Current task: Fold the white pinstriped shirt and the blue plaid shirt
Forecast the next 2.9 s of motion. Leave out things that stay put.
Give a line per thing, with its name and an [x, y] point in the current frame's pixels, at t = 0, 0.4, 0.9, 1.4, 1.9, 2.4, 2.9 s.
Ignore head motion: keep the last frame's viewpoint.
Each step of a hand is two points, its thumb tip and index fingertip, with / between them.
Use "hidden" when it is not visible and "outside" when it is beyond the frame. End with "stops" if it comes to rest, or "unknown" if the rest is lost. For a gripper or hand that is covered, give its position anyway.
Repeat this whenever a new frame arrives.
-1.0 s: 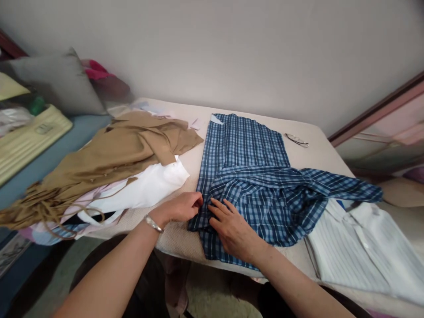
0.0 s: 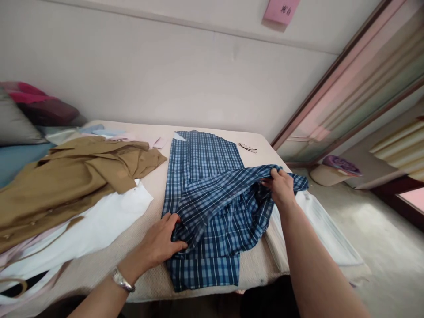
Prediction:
blue plaid shirt: [209, 201] [209, 203] [200, 200] [193, 196] [197, 196] [201, 209] [208, 196]
left hand: [183, 241]/[180, 226] [197, 246]/[189, 237] [176, 232]/[174, 232] [173, 230]/[172, 229] [169, 232]/[170, 227] [162, 224]/[162, 225] [168, 222]/[172, 224]
right hand: [267, 170]/[267, 174] [260, 166]/[263, 173] [193, 135]/[194, 134] unknown

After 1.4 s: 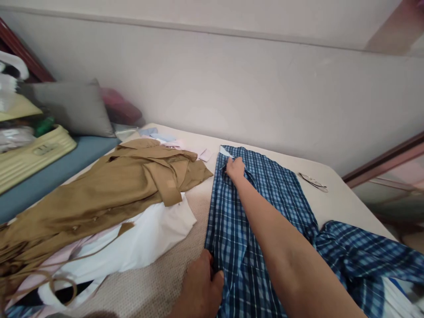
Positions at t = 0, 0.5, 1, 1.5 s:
blue plaid shirt: [246, 234] [250, 234] [261, 261] [273, 247]
left hand: [217, 273]/[216, 271] [212, 274]/[213, 266] [207, 261]/[206, 262] [217, 265]/[219, 267]

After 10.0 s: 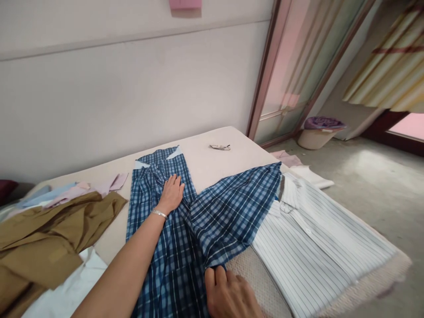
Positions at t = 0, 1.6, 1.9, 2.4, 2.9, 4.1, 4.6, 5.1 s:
blue plaid shirt: [179, 231] [165, 248] [166, 247] [165, 242] [161, 248] [165, 241] [162, 247] [166, 247]
right hand: [216, 280]/[211, 287] [223, 311]/[215, 293] [231, 282]/[231, 278] [221, 289]/[231, 267] [251, 312]/[247, 301] [208, 238]/[217, 236] [214, 247]/[228, 257] [219, 247]/[232, 263]

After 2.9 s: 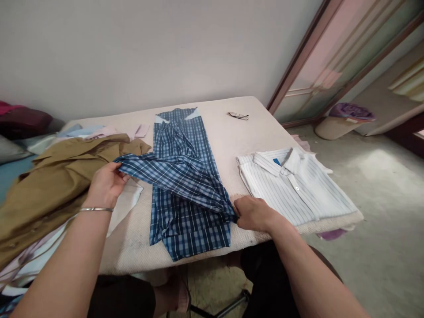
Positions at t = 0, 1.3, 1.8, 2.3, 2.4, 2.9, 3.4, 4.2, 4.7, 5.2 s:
right hand: [242, 220]/[241, 216] [218, 180]/[224, 181] [222, 185]/[231, 195] [227, 186]/[234, 197] [222, 172]/[227, 180] [223, 174]/[227, 177] [202, 190]/[211, 172] [197, 196]/[201, 177] [190, 203]/[196, 195] [213, 184]/[213, 188]

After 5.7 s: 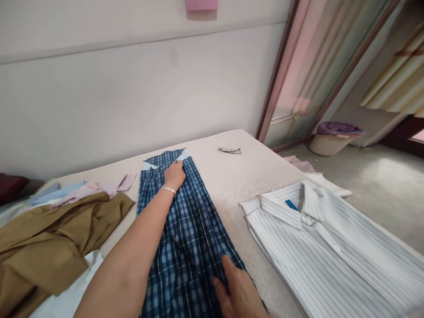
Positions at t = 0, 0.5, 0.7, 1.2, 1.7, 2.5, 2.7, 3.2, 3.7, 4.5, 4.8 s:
blue plaid shirt: [184, 230] [182, 231] [182, 238] [182, 249] [183, 254] [181, 238] [182, 232] [184, 223] [181, 223] [182, 215] [183, 214]
left hand: [182, 170]/[185, 167] [190, 176]/[184, 169] [190, 177]/[183, 169] [196, 198]/[189, 186] [195, 198]/[188, 186] [195, 207]/[188, 193] [194, 207]/[187, 194] [192, 205]/[186, 192] [192, 205]/[183, 190] [153, 187]/[161, 180] [143, 190]/[158, 183]
right hand: [220, 278]/[218, 258] [229, 315]/[229, 285] [240, 309]/[238, 289] outside [236, 305]/[246, 314] [208, 241]/[217, 247] [188, 181]/[191, 186] [179, 169]/[181, 170] [163, 178]/[167, 169] [159, 158]/[165, 155] [157, 160]/[163, 157]

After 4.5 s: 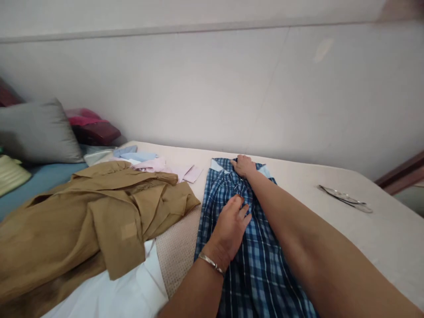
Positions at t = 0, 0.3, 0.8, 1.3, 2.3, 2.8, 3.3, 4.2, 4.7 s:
blue plaid shirt: [248, 252] [248, 249] [248, 254] [260, 282] [265, 291] [259, 291] [260, 294] [264, 297] [259, 295]
left hand: [238, 198]/[244, 192] [217, 192]/[233, 192] [212, 193]/[230, 193] [211, 188]/[227, 188] [207, 186]/[230, 189] [207, 183]/[228, 191] [220, 196]/[219, 195] [219, 205]/[223, 194] [208, 194]/[202, 192]
right hand: [231, 160]/[238, 160] [227, 161]/[234, 161] [226, 162]/[232, 161] [249, 260]/[264, 253] [256, 197]/[253, 194] [236, 209]/[231, 211] [265, 192]/[269, 199] [300, 197]/[301, 202] [280, 207]/[287, 213]

